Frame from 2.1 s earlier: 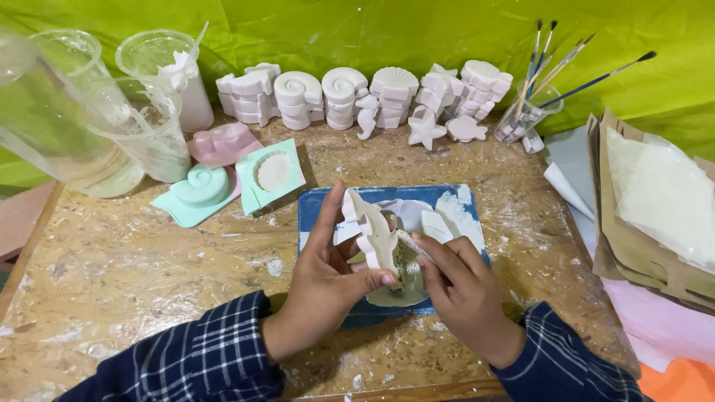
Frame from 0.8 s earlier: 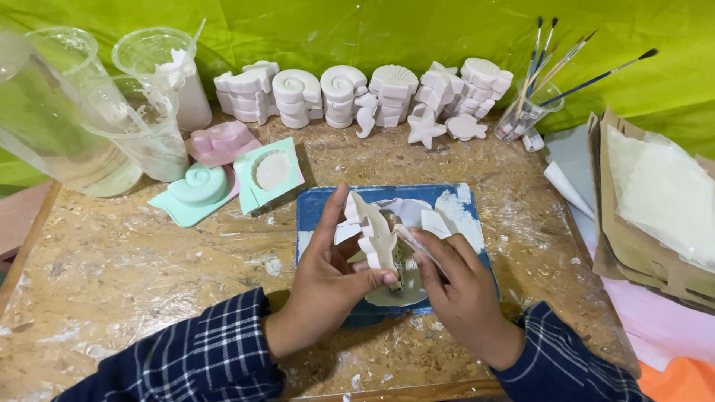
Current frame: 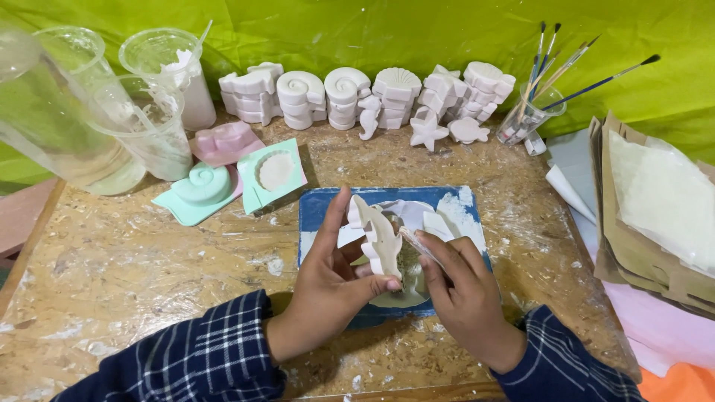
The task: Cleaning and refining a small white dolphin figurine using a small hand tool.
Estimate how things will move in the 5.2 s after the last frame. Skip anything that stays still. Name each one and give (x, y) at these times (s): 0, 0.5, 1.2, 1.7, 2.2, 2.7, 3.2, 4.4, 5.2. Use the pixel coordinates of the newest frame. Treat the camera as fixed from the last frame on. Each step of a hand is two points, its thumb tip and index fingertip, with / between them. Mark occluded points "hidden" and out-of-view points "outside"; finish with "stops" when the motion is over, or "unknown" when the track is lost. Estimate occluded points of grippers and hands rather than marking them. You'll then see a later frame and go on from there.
white dolphin figurine: (379, 238) (375, 235) (390, 231) (401, 243) (398, 241) (392, 248) (395, 253) (395, 243) (402, 248)
small pale scraping tool: (418, 243) (411, 248) (409, 247) (422, 233) (412, 250) (405, 259) (407, 259) (410, 253) (416, 245)
left hand: (395, 285)/(344, 188) (396, 282)/(346, 185) (387, 271)/(377, 203) (395, 282)/(391, 214) (397, 284)/(389, 212) (405, 293)/(378, 198) (407, 297)/(375, 202) (400, 288)/(401, 228) (390, 265)/(407, 222)
right hand: (425, 264)/(421, 234) (426, 266)/(418, 238) (427, 267)/(418, 241) (436, 255)/(431, 227) (431, 266)/(422, 243) (421, 276)/(413, 249) (421, 278)/(413, 249) (427, 271)/(419, 246) (427, 264)/(422, 235)

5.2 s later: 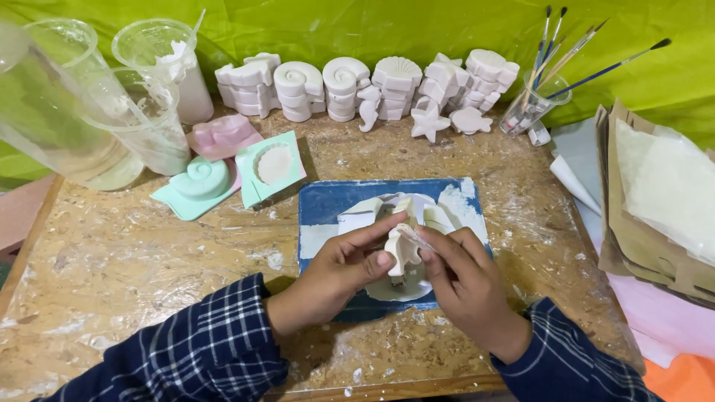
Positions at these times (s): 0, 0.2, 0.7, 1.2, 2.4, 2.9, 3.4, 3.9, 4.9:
white dolphin figurine: (401, 241) (398, 236) (398, 240) (397, 239) (395, 230) (388, 222) (384, 220) (381, 218) (361, 220)
small pale scraping tool: (416, 238) (406, 255) (407, 250) (406, 252) (406, 250) (403, 253) (404, 254) (406, 259) (408, 251)
left hand: (389, 258)/(407, 215) (388, 258)/(402, 217) (387, 254)/(404, 229) (384, 251)/(403, 228) (378, 245)/(394, 225) (372, 239)/(383, 219) (371, 238)/(378, 220) (372, 242)/(376, 222) (386, 261)/(381, 251)
right hand: (427, 257)/(421, 228) (426, 270)/(416, 247) (426, 265)/(419, 243) (428, 262)/(418, 243) (423, 266)/(415, 242) (422, 272)/(413, 245) (419, 273)/(412, 245) (421, 277)/(412, 249) (416, 275)/(410, 238)

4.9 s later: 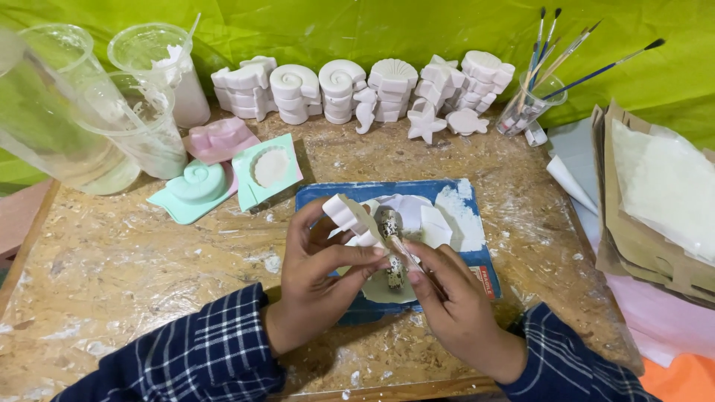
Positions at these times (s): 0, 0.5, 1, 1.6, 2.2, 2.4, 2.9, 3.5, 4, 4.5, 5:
white dolphin figurine: (357, 223) (352, 225) (384, 225) (389, 231) (384, 228) (389, 231) (379, 234) stops
small pale scraping tool: (406, 254) (406, 251) (413, 249) (419, 232) (410, 237) (422, 227) (411, 235) (423, 226) (417, 238) (423, 232) (408, 248)
left hand: (383, 264)/(378, 255) (382, 263)/(373, 256) (374, 252)/(357, 186) (372, 252)/(384, 208) (358, 236)/(379, 207) (387, 276)/(390, 206) (384, 246)/(388, 209) (380, 254)/(385, 214) (374, 254)/(380, 214) (371, 251)/(377, 218) (378, 260)/(373, 225)
right hand: (413, 278)/(407, 241) (415, 274)/(408, 239) (423, 267)/(416, 237) (433, 248)/(423, 220) (427, 248)/(413, 227) (431, 237)/(421, 217) (424, 246)/(410, 224) (433, 243)/(425, 216) (428, 258)/(421, 226) (429, 253)/(424, 220) (419, 269)/(412, 237)

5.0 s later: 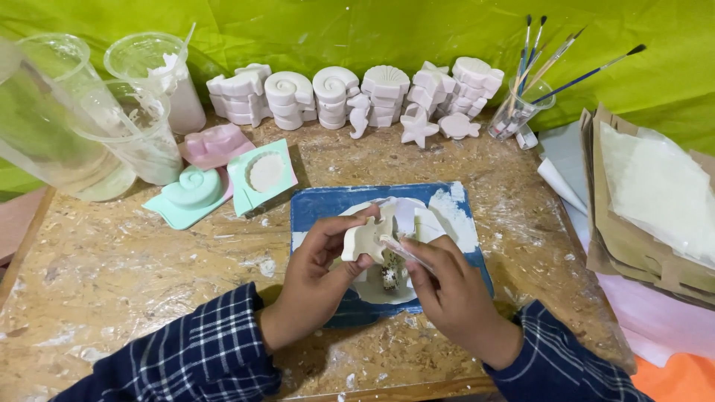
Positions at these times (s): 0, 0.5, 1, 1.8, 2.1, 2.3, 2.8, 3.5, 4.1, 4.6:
left hand: (370, 261)/(364, 227) (372, 267)/(361, 238) (372, 267)/(359, 237) (372, 267)/(360, 236) (371, 268)/(360, 239) (371, 268)/(360, 238) (373, 267)/(360, 241) (370, 265)/(357, 239) (372, 268)/(359, 242) (374, 271)/(361, 244)

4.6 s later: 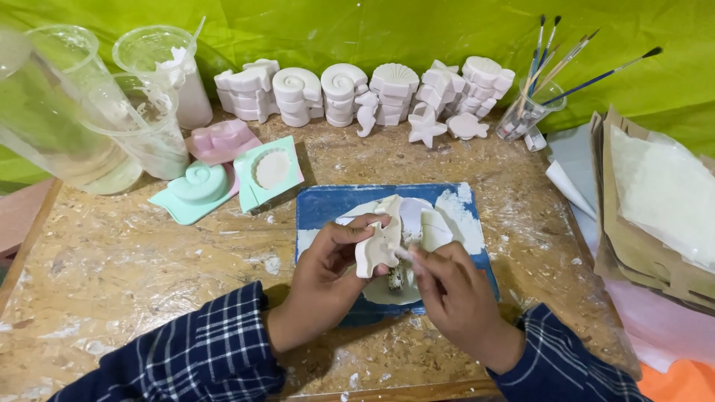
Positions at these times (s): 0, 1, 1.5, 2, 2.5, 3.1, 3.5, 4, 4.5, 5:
small pale scraping tool: (407, 257) (409, 244) (404, 256) (438, 226) (463, 199) hidden hidden hidden hidden hidden
speckled black and white sanding strip: (394, 274) (394, 274) (394, 274) (394, 274) (394, 274) (398, 259) (393, 254) (429, 205) (453, 231) (448, 228)
left hand: (382, 271)/(371, 244) (382, 269)/(370, 239) (384, 268)/(371, 236) (382, 265)/(370, 237) (379, 256)/(363, 232) (382, 272)/(366, 248) (377, 268)/(363, 244) (371, 260)/(355, 234) (378, 265)/(364, 240) (391, 277)/(382, 248)
right hand: (418, 274)/(414, 246) (423, 267)/(419, 238) (417, 277)/(414, 249) (441, 248)/(437, 216) (464, 212)/(469, 191) (410, 245)/(406, 250) (408, 246)/(412, 248) (448, 215)/(453, 206) (452, 236)/(431, 218) (457, 237)/(430, 221)

